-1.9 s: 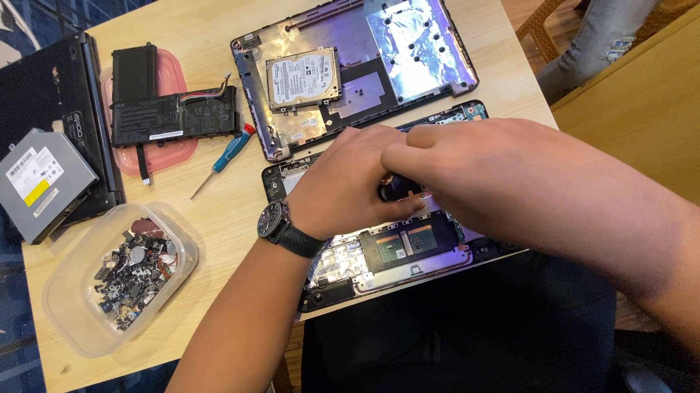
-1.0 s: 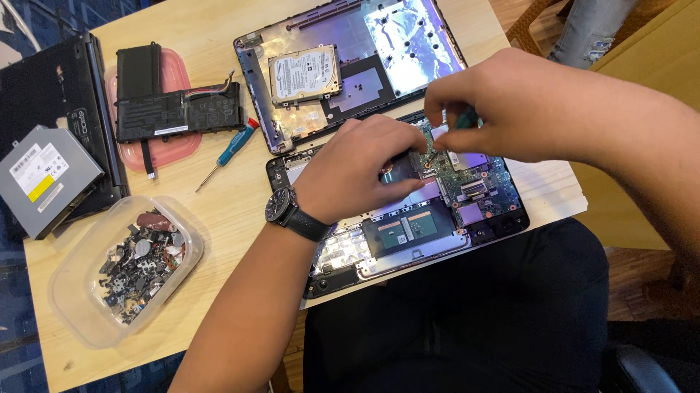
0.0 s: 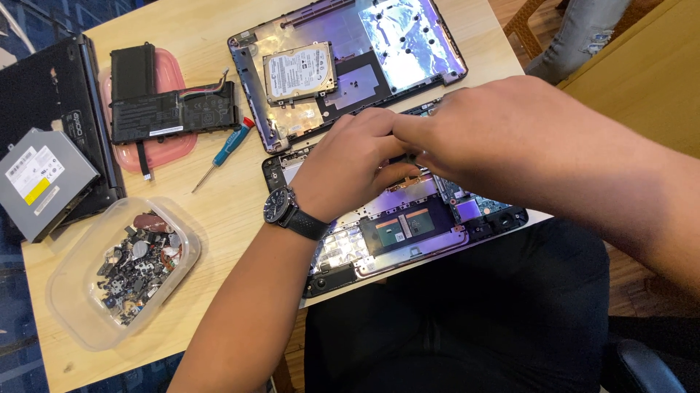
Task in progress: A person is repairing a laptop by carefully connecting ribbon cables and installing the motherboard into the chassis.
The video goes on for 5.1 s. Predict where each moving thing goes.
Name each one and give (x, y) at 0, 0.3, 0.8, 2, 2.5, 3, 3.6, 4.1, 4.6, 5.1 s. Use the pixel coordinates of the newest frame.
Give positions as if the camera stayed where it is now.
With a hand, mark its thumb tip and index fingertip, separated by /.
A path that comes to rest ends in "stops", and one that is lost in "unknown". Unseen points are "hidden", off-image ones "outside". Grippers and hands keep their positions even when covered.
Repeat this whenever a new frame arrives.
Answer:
left hand: (417, 174)/(415, 155) (415, 175)/(413, 157) (416, 175)/(417, 156) (416, 172)/(416, 156) (418, 172)/(421, 152) (418, 172)/(417, 152) (330, 92)/(327, 83) (341, 93)/(353, 76) (347, 74)/(356, 77) (352, 75)/(344, 73)
right hand: (439, 154)/(417, 135) (437, 158)/(427, 140) (439, 162)/(419, 139) (430, 155)/(430, 136) (415, 147)/(425, 131) (420, 138)/(443, 127) (574, 86)/(584, 103) (568, 88)/(580, 105) (564, 89)/(573, 106) (566, 90)/(574, 105)

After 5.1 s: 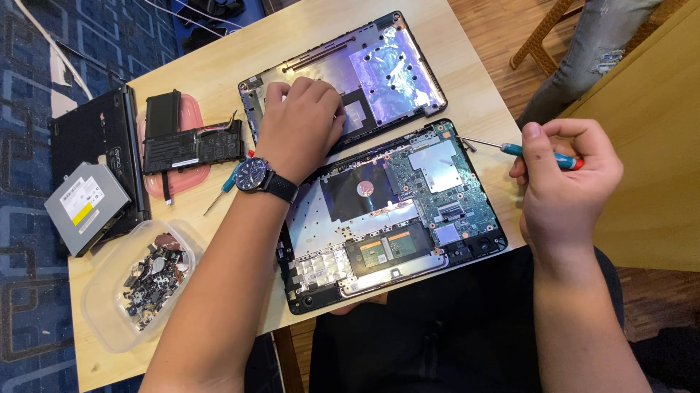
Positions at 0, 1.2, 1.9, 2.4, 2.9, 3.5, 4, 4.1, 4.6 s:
left hand: (340, 114)/(333, 112) (375, 164)/(384, 157) (384, 154)/(381, 154) (381, 156)/(381, 154) (384, 154)/(381, 154) (381, 154)/(381, 153) (380, 157)/(382, 155) (381, 157)/(382, 156) (381, 151)/(377, 152)

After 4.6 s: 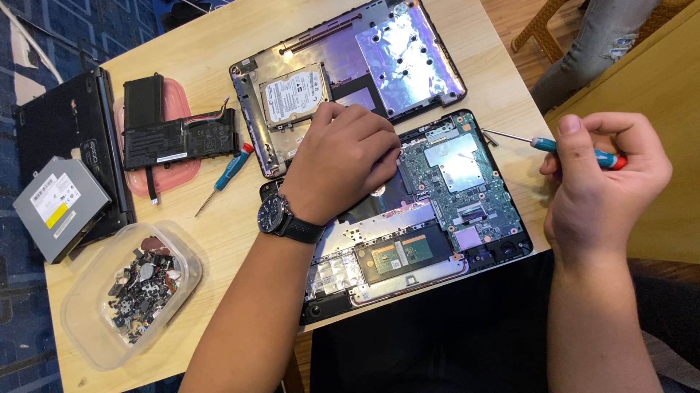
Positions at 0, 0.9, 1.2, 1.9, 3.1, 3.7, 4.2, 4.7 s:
teal precision screwdriver with red cap: (555, 147) (554, 146) (554, 146) (552, 147) (424, 81) (418, 92) (415, 105) hidden
left hand: (397, 146)/(393, 147) (395, 140)/(390, 149) (394, 139)/(389, 152) (399, 152)/(396, 154) (392, 195)/(398, 172) stops
right hand: (567, 114)/(580, 133) (568, 114)/(578, 133) (568, 114)/(578, 133) (563, 115)/(577, 133) (413, 85)/(425, 57) (408, 94)/(418, 72) (405, 113)/(408, 107) (411, 121)/(366, 94)

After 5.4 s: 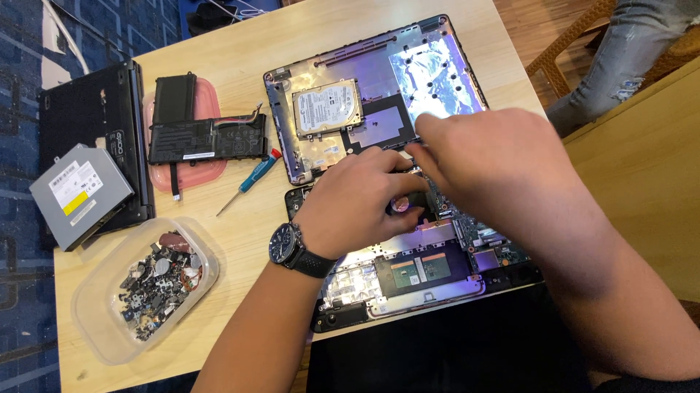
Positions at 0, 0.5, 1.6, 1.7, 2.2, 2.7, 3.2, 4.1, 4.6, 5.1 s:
teal precision screwdriver with red cap: hidden (440, 155) (447, 150) (447, 150) (446, 149) (455, 150) (464, 151) (586, 182) (593, 184) (596, 197)
left hand: (417, 214)/(423, 194) (418, 214)/(424, 192) (418, 212)/(424, 193) (418, 213)/(423, 193) (418, 212)/(424, 193) (419, 213)/(426, 192) (359, 133)/(363, 121) (376, 124)/(371, 124) (517, 228)/(505, 224) (488, 210)/(485, 190)
right hand: (418, 153)/(445, 147) (434, 164)/(460, 143) (434, 155)/(460, 138) (437, 163)/(445, 152) (430, 154)/(463, 136) (434, 162)/(438, 162) (438, 159)/(453, 136) (593, 162)/(616, 166) (597, 167)/(622, 169) (594, 176)/(652, 165)

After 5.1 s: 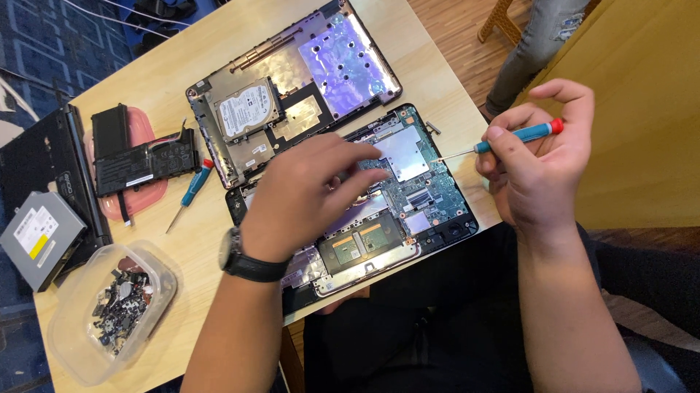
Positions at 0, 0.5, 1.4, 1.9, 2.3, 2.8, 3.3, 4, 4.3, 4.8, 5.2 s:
teal precision screwdriver with red cap: (498, 143) (485, 152) (488, 155) (487, 155) (485, 156) (484, 155) (485, 156) (484, 157) (487, 156) (486, 161) (458, 169)
left hand: (386, 177)/(385, 158) (395, 194)/(395, 179) (393, 195)/(396, 174) (409, 213)/(421, 184) (410, 215)/(422, 185) (409, 215)/(420, 187) (408, 216)/(421, 185) (409, 217)/(423, 184) (410, 216)/(424, 183) (409, 216)/(420, 177) (407, 217)/(419, 178)
right hand: (490, 123)/(538, 100) (479, 136)/(512, 104) (488, 136)/(520, 112) (487, 135)/(516, 111) (484, 137)/(510, 113) (484, 134)/(510, 111) (484, 135)/(509, 112) (482, 136)/(507, 116) (488, 136)/(511, 116) (487, 139)/(511, 122) (453, 181)/(443, 154)

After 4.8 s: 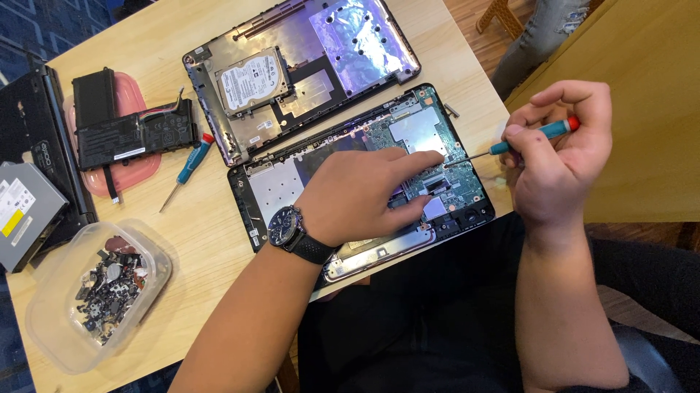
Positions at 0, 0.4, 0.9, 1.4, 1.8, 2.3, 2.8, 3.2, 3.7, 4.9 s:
teal precision screwdriver with red cap: (511, 144) (486, 150) (475, 151) (469, 149) (462, 149) (461, 156) (459, 163) (461, 161) (463, 159) (502, 127)
left hand: (428, 199)/(439, 159) (426, 199)/(439, 160) (423, 199)/(437, 153) (418, 201)/(437, 153) (413, 198)/(436, 153) (415, 197)/(434, 152) (417, 199)/(436, 150) (417, 199)/(435, 150) (418, 198)/(434, 151) (281, 91)/(288, 78)
right hand: (514, 122)/(542, 104) (480, 163)/(471, 134) (462, 166)/(472, 153) (448, 163)/(488, 142) (465, 171)/(473, 152) (460, 146)/(437, 75) (451, 175)/(435, 123) (451, 158)/(465, 129) (452, 171)/(456, 144) (482, 117)/(511, 102)

